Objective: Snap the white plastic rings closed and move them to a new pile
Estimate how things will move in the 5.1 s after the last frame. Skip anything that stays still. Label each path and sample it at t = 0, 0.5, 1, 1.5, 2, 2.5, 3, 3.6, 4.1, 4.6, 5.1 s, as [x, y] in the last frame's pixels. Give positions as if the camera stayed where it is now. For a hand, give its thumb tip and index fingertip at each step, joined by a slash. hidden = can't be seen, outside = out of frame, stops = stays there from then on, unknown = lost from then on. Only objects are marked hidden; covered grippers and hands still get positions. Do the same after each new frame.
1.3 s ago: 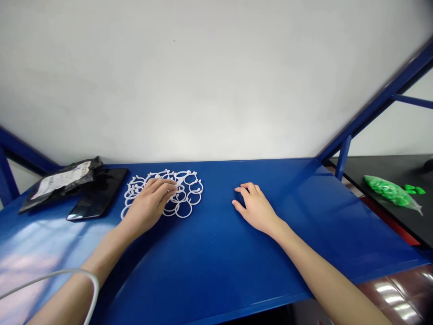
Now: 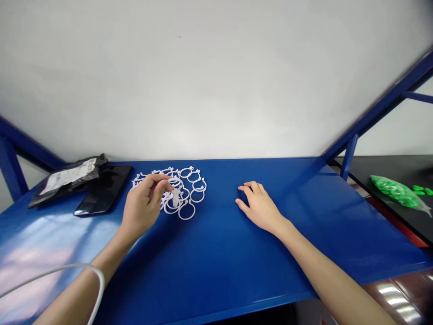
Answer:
white plastic ring: [172, 195] [171, 199] [171, 192] [201, 202] [212, 216] [222, 229] [218, 219] [219, 227] [230, 202] [258, 188] [265, 187]
white plastic ring: hidden hidden [158, 230] [158, 230] [158, 230] [158, 230] [158, 230] [158, 230] [158, 230] [157, 230] [180, 227]
left hand: [166, 180]/[169, 181] [166, 181]/[167, 184] [163, 179]/[164, 182] [193, 196]/[198, 191] [211, 208]/[210, 211] [216, 213]/[215, 220] [214, 216]/[210, 218] [216, 228]/[215, 231] [194, 212]/[197, 212] [157, 219]/[165, 220] [184, 216]/[184, 221]
right hand: [238, 198]/[237, 189] [238, 198]/[237, 188] [238, 198]/[237, 189] [220, 219]/[215, 206] [221, 219]/[216, 212] [217, 219]/[218, 222] [217, 219]/[216, 218] [219, 227]/[217, 234] [229, 206]/[228, 208] [255, 188]/[257, 185] [252, 186]/[252, 181]

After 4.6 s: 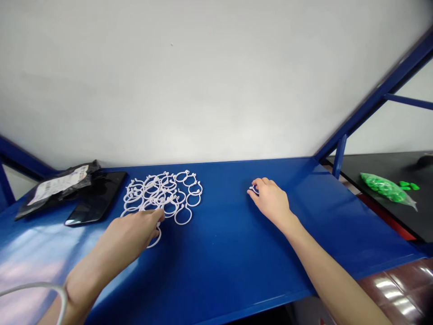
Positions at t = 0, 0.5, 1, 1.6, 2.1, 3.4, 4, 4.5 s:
white plastic ring: [254, 190] [260, 189] [267, 187] stops
white plastic ring: [153, 237] [176, 232] [219, 219] [218, 213] [221, 216] [258, 183] stops
white plastic ring: [193, 200] [193, 200] [193, 200] [193, 200] [193, 200] [188, 201] [205, 218] [213, 216]
white plastic ring: [195, 190] [195, 190] [195, 190] [195, 190] [195, 190] hidden [205, 215] [208, 215]
left hand: [153, 225]/[161, 225] [180, 221]/[181, 226] [218, 214]/[219, 212] [216, 213]/[216, 211] [219, 219]/[222, 219] [195, 197]/[191, 203] [207, 202]/[205, 209] [208, 202]/[208, 211]
right hand: [251, 189]/[253, 186] [248, 187]/[248, 183] [221, 218]/[223, 221] [221, 214]/[217, 211] [222, 219]/[220, 221] [232, 205]/[233, 200] [203, 235]/[212, 221] [205, 230]/[211, 208]

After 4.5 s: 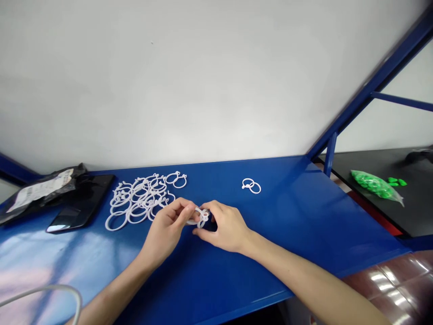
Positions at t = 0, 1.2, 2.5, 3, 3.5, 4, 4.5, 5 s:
white plastic ring: [201, 218] [206, 212] [208, 224] [227, 192] [240, 189] [240, 186] stops
white plastic ring: [195, 218] hidden [188, 206] [190, 208] [195, 203] [203, 224] stops
left hand: [194, 204]/[195, 214] [202, 211]/[202, 207] [206, 227]/[206, 229] [198, 213]/[198, 205] [194, 211]/[193, 215] [201, 216]/[202, 217] [204, 220]/[204, 223] [202, 220]/[204, 223]
right hand: [193, 233]/[200, 210] [207, 219]/[209, 200] [209, 224]/[208, 230] [221, 196]/[223, 198] [231, 192]/[229, 190] [207, 218]/[204, 222] [208, 221]/[205, 227] [207, 221]/[208, 224]

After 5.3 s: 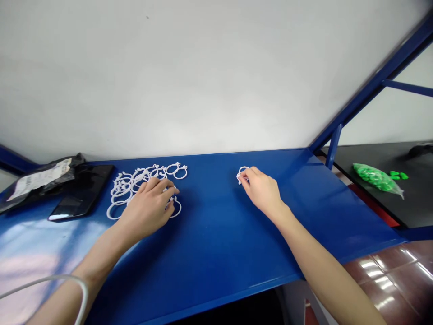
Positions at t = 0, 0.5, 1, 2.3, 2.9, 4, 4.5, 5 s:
white plastic ring: [244, 173] [237, 168] stops
white plastic ring: [174, 208] [203, 219] [206, 211] [233, 178] hidden hidden hidden hidden
white plastic ring: hidden hidden hidden hidden hidden [207, 200] [203, 208] [202, 213]
left hand: [173, 198]/[178, 194] [200, 210]/[203, 211] [205, 211]/[206, 210] [168, 190]/[175, 185] [170, 190]/[171, 190] [195, 205]/[199, 194] [201, 209]/[198, 204] [203, 214]/[203, 213]
right hand: [240, 177]/[242, 179] [203, 217]/[204, 212] [208, 211]/[205, 213] [231, 181]/[231, 180] [221, 194]/[220, 188] [207, 209]/[202, 213] [208, 213]/[201, 205] [206, 213]/[203, 214]

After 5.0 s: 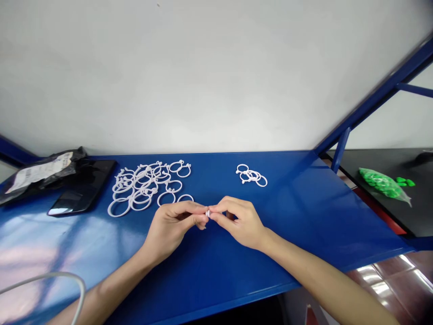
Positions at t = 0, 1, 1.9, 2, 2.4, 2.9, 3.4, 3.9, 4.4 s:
white plastic ring: [208, 214] [209, 220] [247, 176] hidden hidden hidden hidden hidden hidden
white plastic ring: [183, 171] [183, 171] [186, 177] [190, 186] [204, 194] [211, 211] [209, 218] [239, 180] [252, 187]
white plastic ring: [185, 200] [185, 200] [185, 200] [185, 200] [185, 200] [185, 200] [185, 200] [185, 200] [210, 218]
left hand: [209, 215]/[208, 215] [208, 217]/[211, 223] [193, 192]/[193, 181] [194, 195]/[194, 188] [199, 201]/[201, 204] [207, 210]/[208, 212] [199, 217]/[205, 228] [196, 209]/[187, 203] [205, 218]/[208, 221]
right hand: [212, 215]/[208, 215] [214, 223]/[203, 222] [245, 177]/[244, 173] [238, 182]/[236, 176] [216, 206]/[210, 189] [212, 211]/[211, 213] [213, 221]/[213, 225] [235, 181]/[236, 182] [218, 208]/[209, 205]

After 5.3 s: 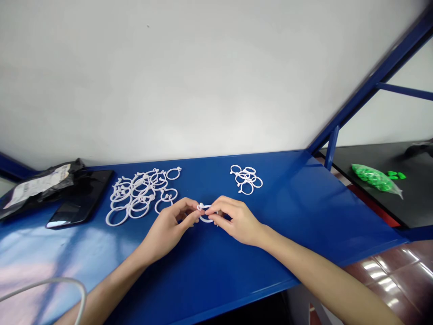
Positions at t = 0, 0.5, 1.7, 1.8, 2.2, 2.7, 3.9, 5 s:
white plastic ring: [206, 213] [207, 215] [209, 210] [221, 195] [241, 180] hidden hidden hidden
white plastic ring: hidden hidden hidden hidden hidden [163, 187] [205, 218] [209, 222]
left hand: [202, 210]/[201, 211] [203, 214]/[203, 213] [193, 206]/[196, 205] [176, 190]/[178, 187] [167, 190]/[166, 192] [161, 192]/[166, 191] [201, 215]/[203, 215] [206, 224]/[209, 229]
right hand: [210, 216]/[206, 216] [208, 213]/[208, 210] [207, 214]/[207, 215] [217, 200]/[216, 200] [237, 182]/[238, 179] [217, 205]/[216, 198] [208, 217]/[209, 218] [211, 222]/[211, 228]

